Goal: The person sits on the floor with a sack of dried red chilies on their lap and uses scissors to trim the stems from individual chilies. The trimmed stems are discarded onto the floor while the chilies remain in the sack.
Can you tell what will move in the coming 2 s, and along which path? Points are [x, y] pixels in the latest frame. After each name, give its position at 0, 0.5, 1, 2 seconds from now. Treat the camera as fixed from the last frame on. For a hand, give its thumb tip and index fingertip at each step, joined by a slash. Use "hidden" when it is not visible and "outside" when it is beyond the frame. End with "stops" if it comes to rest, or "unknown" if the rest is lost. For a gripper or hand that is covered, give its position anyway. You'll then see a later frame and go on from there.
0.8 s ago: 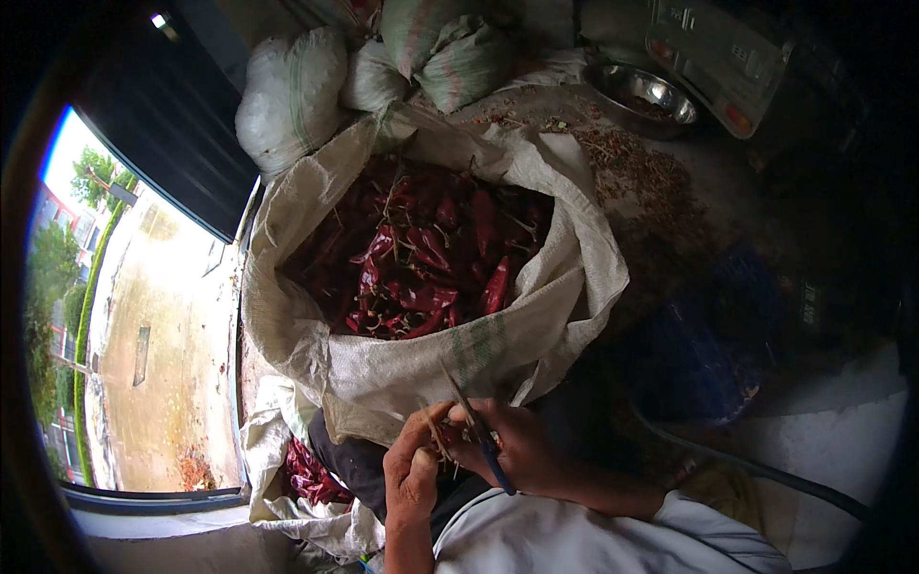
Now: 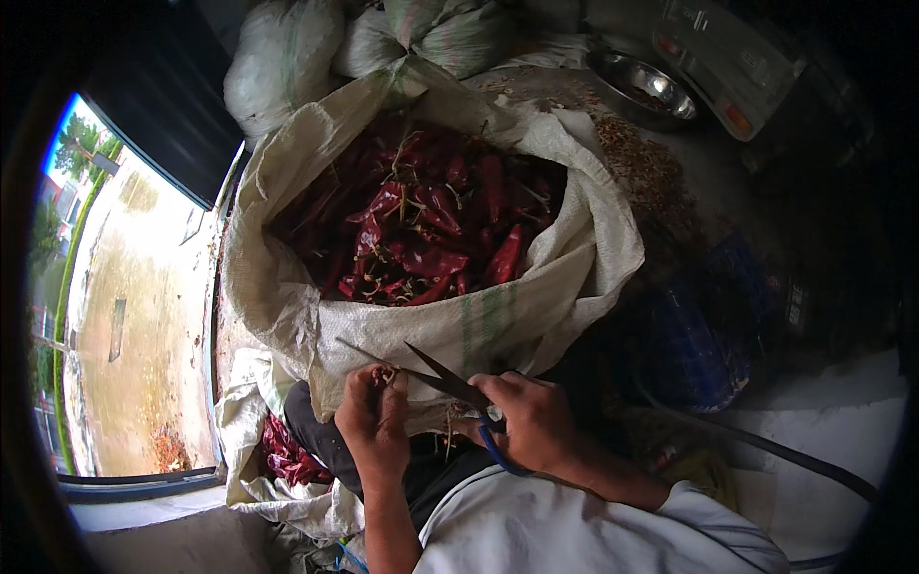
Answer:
blue-handled scissors: [468, 396] [470, 408] [476, 428] [485, 424]
dried red chili: [381, 382] [396, 397] [419, 406] hidden
left hand: [392, 381]/[387, 374] [416, 401]/[414, 388] [418, 415]/[423, 402] [319, 270]/[314, 249]
right hand: [469, 427]/[479, 384] [473, 430]/[476, 400] [492, 457]/[471, 461] [469, 442]/[454, 431]

